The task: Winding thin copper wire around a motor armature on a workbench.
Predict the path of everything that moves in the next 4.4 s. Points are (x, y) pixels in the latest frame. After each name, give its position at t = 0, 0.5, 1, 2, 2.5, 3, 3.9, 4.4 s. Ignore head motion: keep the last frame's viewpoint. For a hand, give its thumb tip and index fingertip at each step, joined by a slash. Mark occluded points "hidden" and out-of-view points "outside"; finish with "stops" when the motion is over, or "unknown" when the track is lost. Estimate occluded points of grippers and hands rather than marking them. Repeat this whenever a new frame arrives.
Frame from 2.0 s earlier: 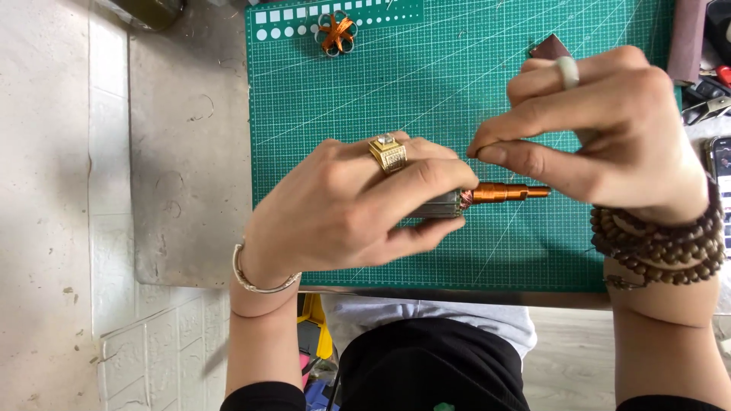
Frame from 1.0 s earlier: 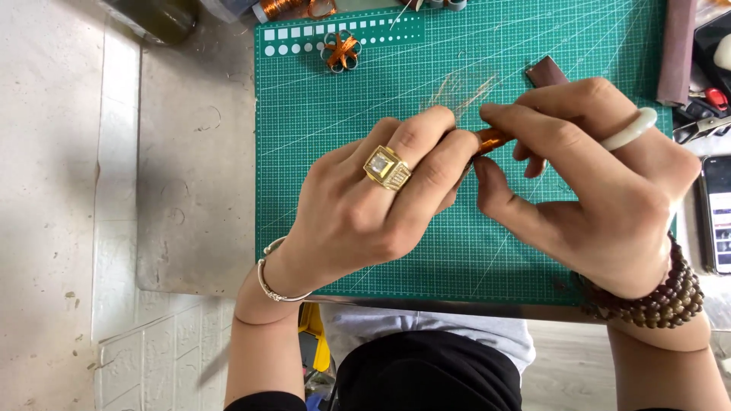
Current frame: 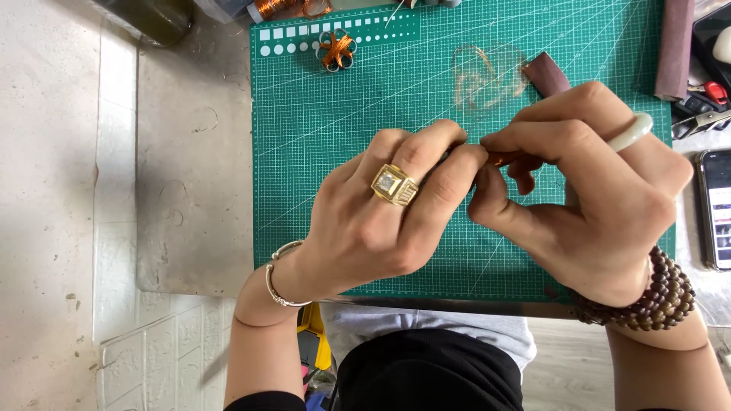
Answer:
motor armature with copper-colored shaft: (477, 163) (447, 175) (456, 174) (462, 175) (471, 193) (472, 187) (475, 193) (487, 187)
loose coil of thin copper wire: (487, 82) (484, 116) (488, 104) (489, 107) (491, 126) (489, 126) (476, 131) (476, 115)
left hand: (460, 145)/(469, 151) (463, 185)/(448, 137) (456, 155)/(457, 143) (460, 158)/(478, 156) (474, 190)/(480, 158) (471, 187)/(478, 150) (476, 181)/(479, 157) (475, 162)/(489, 159)
right hand: (490, 135)/(500, 144) (473, 168)/(483, 127) (477, 153)/(491, 133) (482, 163)/(513, 155) (488, 183)/(524, 168) (496, 159)/(517, 141) (491, 181)/(516, 149) (497, 169)/(521, 156)

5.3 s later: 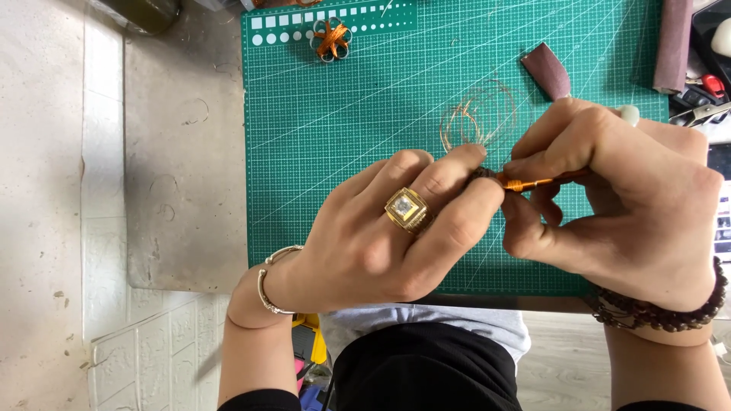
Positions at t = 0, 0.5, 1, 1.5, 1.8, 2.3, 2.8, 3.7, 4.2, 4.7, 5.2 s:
motor armature with copper-colored shaft: (489, 184) (475, 195) (482, 229) (485, 239) (484, 242) (493, 253) (486, 239) (467, 169) (467, 175) stops
loose coil of thin copper wire: (476, 118) (462, 131) hidden hidden hidden hidden hidden (459, 111) (465, 115) (474, 118) (463, 108)
left hand: (464, 166)/(486, 186) (472, 190)/(465, 186) (458, 213)/(464, 222) (464, 224)/(472, 229) (472, 233)/(465, 231) (465, 234)/(477, 239) (483, 243)/(474, 226) (477, 192)/(467, 156) (455, 163)/(463, 157) (455, 167)/(472, 174) (433, 156)/(466, 171)
right hand: (507, 186)/(526, 186) (518, 182)/(508, 159) (533, 218)/(503, 187) (504, 223)/(498, 200) (510, 216)/(500, 200) (527, 227)/(510, 216) (496, 204)/(497, 190) (505, 166)/(511, 133) (477, 177)/(497, 143) (489, 168)/(503, 157) (483, 171)/(499, 157)

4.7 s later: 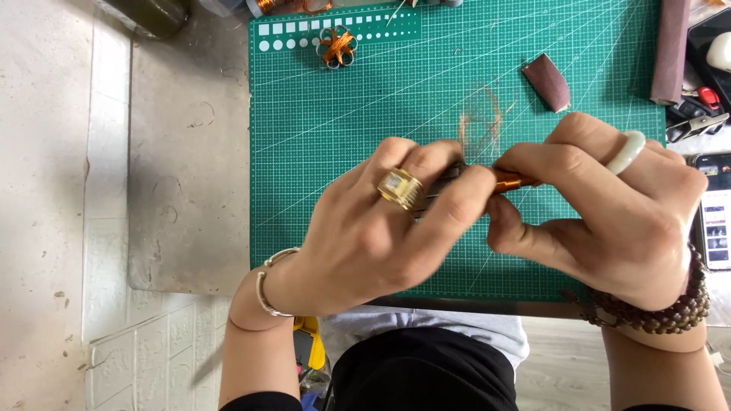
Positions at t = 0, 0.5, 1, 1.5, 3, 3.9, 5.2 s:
motor armature with copper-colored shaft: (474, 183) (472, 181) (469, 173) (465, 185) (486, 182) (482, 184) (506, 196)
loose coil of thin copper wire: (481, 124) (471, 115) (465, 104) (481, 118) (470, 116) (474, 97) (529, 112)
left hand: (464, 171)/(480, 177) (444, 160)/(474, 175) (439, 162)/(471, 168) (451, 177)/(470, 160) (474, 168)/(494, 170) (460, 171)/(473, 140) (485, 173)/(506, 169)
right hand: (495, 173)/(508, 162) (489, 176)/(504, 162) (484, 176)/(497, 155) (488, 179)/(497, 151) (502, 174)/(510, 151) (502, 181)/(515, 158) (521, 194)/(554, 199)

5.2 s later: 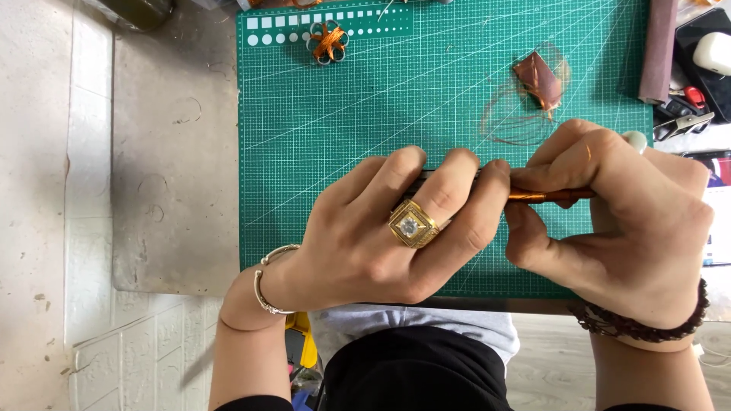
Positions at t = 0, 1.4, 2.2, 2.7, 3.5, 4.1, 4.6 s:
motor armature with copper-colored shaft: (498, 198) (493, 216) (486, 201) (448, 165) (454, 160) (461, 158) (425, 161)
loose coil of thin copper wire: (521, 112) (464, 113) (457, 116) (495, 104) (491, 114) (478, 201) hidden
left hand: (478, 176)/(499, 171) (511, 231)/(481, 200) (508, 213)/(494, 189) (485, 173)/(461, 141) (485, 167)/(462, 141) (487, 166)/(486, 158) (424, 153)/(445, 152)
right hand: (513, 195)/(546, 200) (499, 180)/(513, 183) (469, 143)/(493, 159) (598, 144)/(597, 123) outside (490, 179)/(507, 136) (449, 160)/(445, 151)

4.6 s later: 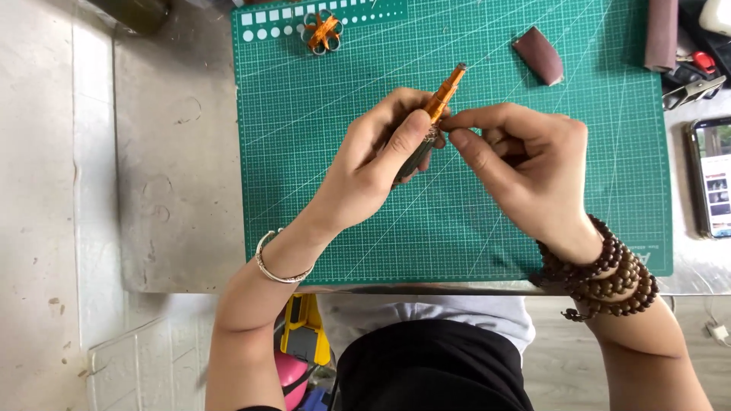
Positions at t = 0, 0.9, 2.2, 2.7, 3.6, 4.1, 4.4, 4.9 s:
motor armature with copper-colored shaft: (427, 132) (423, 138) (434, 187) (441, 230) (459, 325) (425, 318) (394, 292) (382, 312)
loose coil of thin copper wire: hidden hidden hidden (520, 211) hidden hidden hidden (471, 313)
left hand: (425, 122)/(447, 124) (437, 154)/(423, 123) (443, 202)/(427, 175) (448, 232)/(429, 217) (480, 359)/(471, 297) (452, 342)/(448, 287) (416, 293)/(414, 289) (406, 314)/(406, 305)
right hand: (452, 132)/(447, 124) (455, 138)/(453, 136) (451, 179)/(453, 177) (456, 209)/(454, 201) (499, 314)/(503, 303) (469, 321)/(458, 311) (451, 300)/(441, 276) (483, 314)/(477, 285)

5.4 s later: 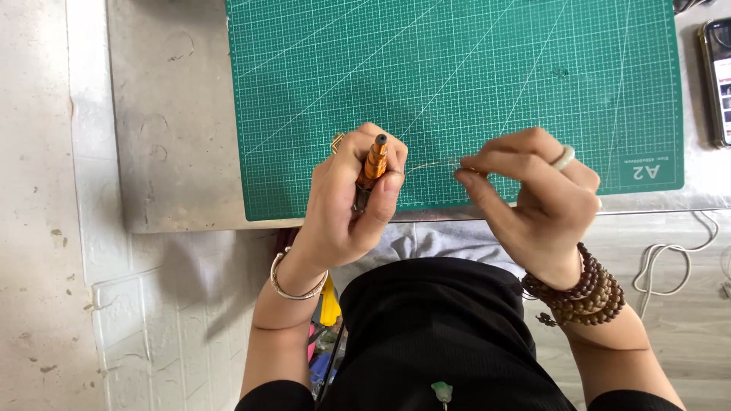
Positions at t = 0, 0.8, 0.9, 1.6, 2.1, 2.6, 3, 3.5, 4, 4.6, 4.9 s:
motor armature with copper-colored shaft: (369, 177) (388, 191) (391, 192) (394, 189) (398, 188) (377, 189) (389, 191) (391, 196) (373, 196) (381, 214) (370, 206)
loose coil of thin copper wire: (466, 170) (464, 217) (466, 218) (458, 215) (452, 214) (445, 197) (443, 186) (462, 219) (455, 201) (473, 209) (465, 216)
left hand: (393, 175)/(395, 171) (413, 193)/(410, 187) (416, 192)/(413, 189) (415, 186)/(412, 186) (438, 197)/(423, 193) (414, 177)/(416, 184) (426, 178)/(425, 184) (442, 191)/(435, 182) (423, 182)/(418, 194) (431, 205)/(425, 204) (422, 199)/(415, 201)
right hand: (455, 163)/(471, 165) (477, 196)/(463, 195) (477, 197)/(466, 191) (438, 183)/(444, 183) (447, 186)/(448, 192) (467, 199)/(458, 171) (445, 185)/(444, 185) (447, 195)/(448, 195) (456, 200)/(466, 192) (465, 186)/(481, 181) (465, 205)/(470, 176)

